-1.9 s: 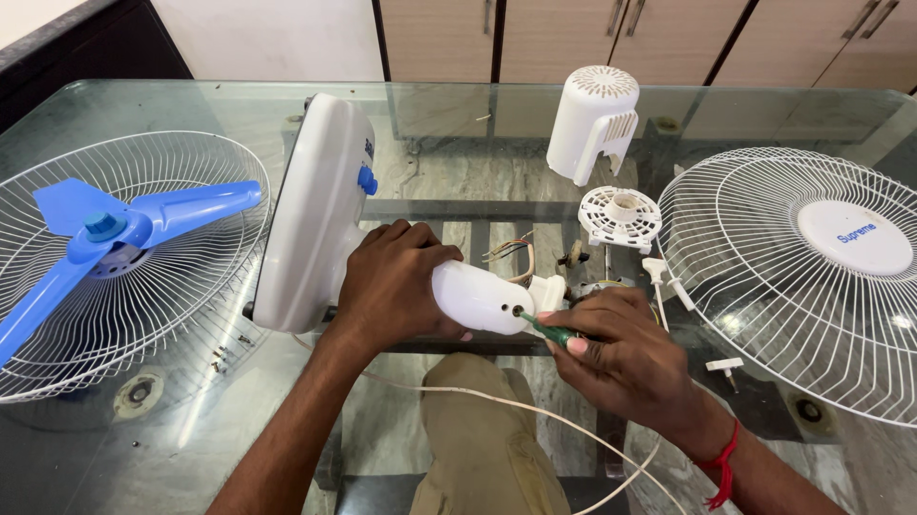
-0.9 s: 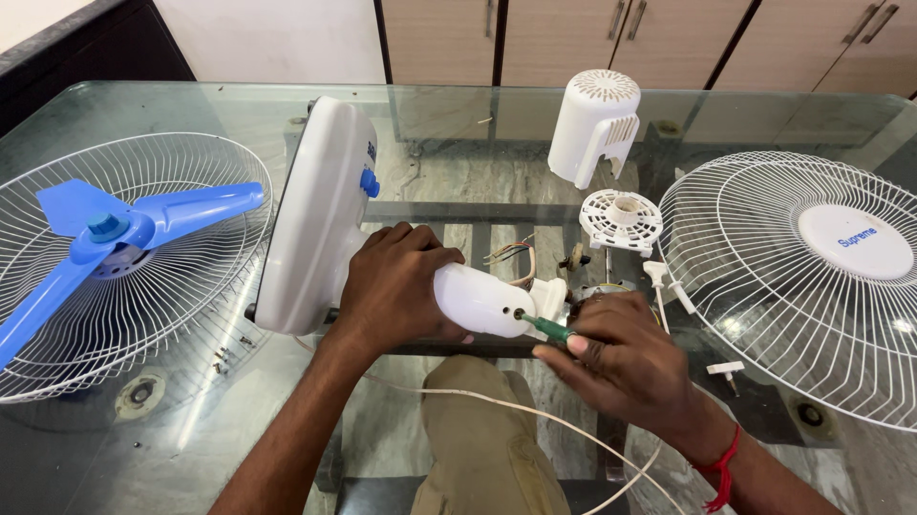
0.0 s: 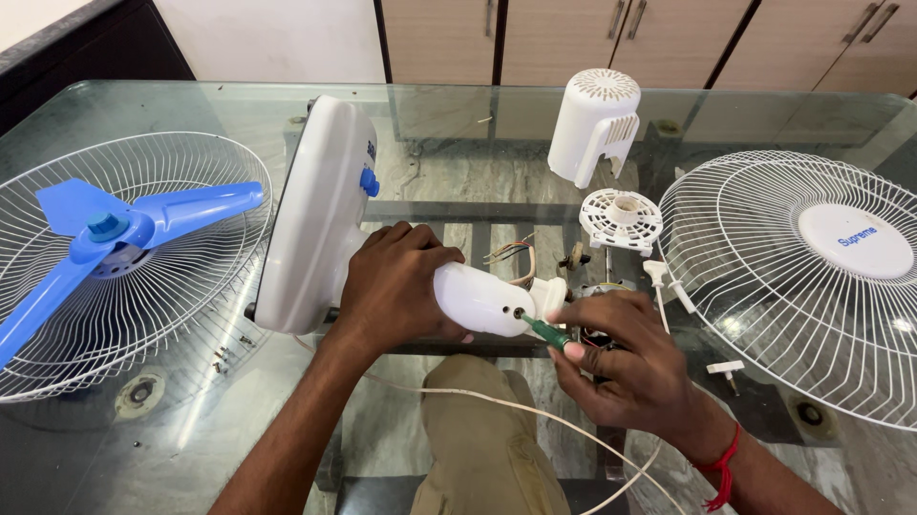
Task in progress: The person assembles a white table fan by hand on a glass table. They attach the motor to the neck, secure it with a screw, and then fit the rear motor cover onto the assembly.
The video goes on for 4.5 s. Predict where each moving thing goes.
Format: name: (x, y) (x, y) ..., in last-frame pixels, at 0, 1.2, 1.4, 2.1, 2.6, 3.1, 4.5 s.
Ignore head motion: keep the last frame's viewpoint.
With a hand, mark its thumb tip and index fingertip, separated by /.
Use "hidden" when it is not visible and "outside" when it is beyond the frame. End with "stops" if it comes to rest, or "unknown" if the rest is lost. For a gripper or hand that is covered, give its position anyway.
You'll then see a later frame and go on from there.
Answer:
right hand: (551, 357)/(570, 341) (542, 358)/(576, 347) (550, 351)/(574, 338) (545, 354)/(573, 339) (545, 359)/(569, 350) (547, 360)/(559, 345) (587, 351)/(559, 321)

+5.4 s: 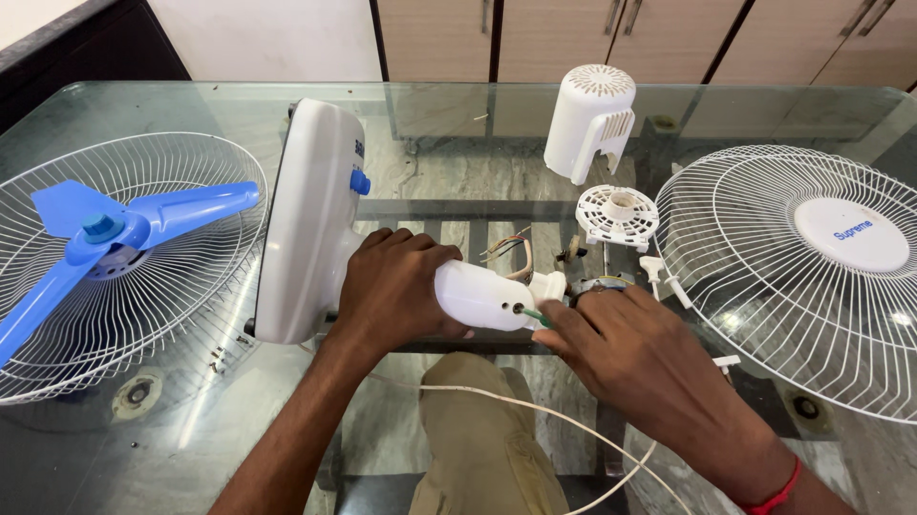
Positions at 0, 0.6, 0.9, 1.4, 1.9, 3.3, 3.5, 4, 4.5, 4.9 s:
green-handled screwdriver: (542, 318) (533, 318) (543, 328) (557, 336) (547, 318) (565, 330) (559, 319) stops
right hand: (541, 346)/(547, 304) (553, 362)/(539, 327) (549, 381)/(555, 350) (560, 363)/(585, 346) (559, 338)/(560, 307) (562, 357)/(589, 331) (566, 348)/(558, 300) (600, 378)/(570, 341) (578, 375)/(578, 333) (573, 366)/(566, 319)

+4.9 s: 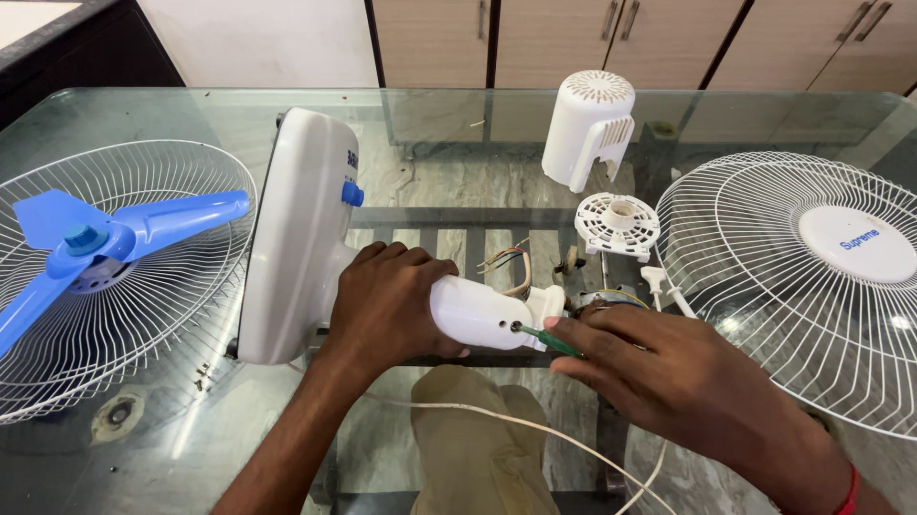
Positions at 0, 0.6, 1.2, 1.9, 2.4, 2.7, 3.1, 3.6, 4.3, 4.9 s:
right hand: (572, 385)/(564, 337) (575, 387)/(571, 352) (542, 388)/(599, 391) (565, 380)/(613, 385) (558, 379)/(572, 353) (551, 381)/(563, 352) (563, 374)/(567, 367) (556, 386)/(583, 383) (543, 391)/(574, 371) (544, 389)/(572, 375)

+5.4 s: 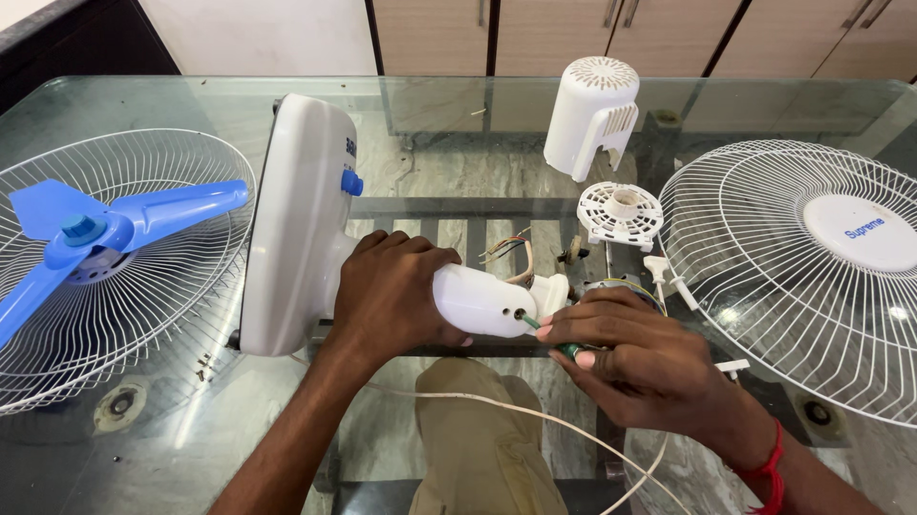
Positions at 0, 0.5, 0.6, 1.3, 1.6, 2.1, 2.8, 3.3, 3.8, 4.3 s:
green-handled screwdriver: (563, 346) (560, 343) (564, 350) (561, 338) (566, 338) (568, 346) (559, 345) (616, 307) (700, 302) (714, 356)
right hand: (560, 370)/(606, 377) (560, 373)/(599, 369) (573, 364)/(612, 378) (552, 370)/(578, 346) (542, 355)/(611, 357) (536, 362)/(572, 348) (553, 370)/(578, 345) (597, 311)/(616, 303) (695, 303)/(713, 291) (680, 339)/(698, 310)

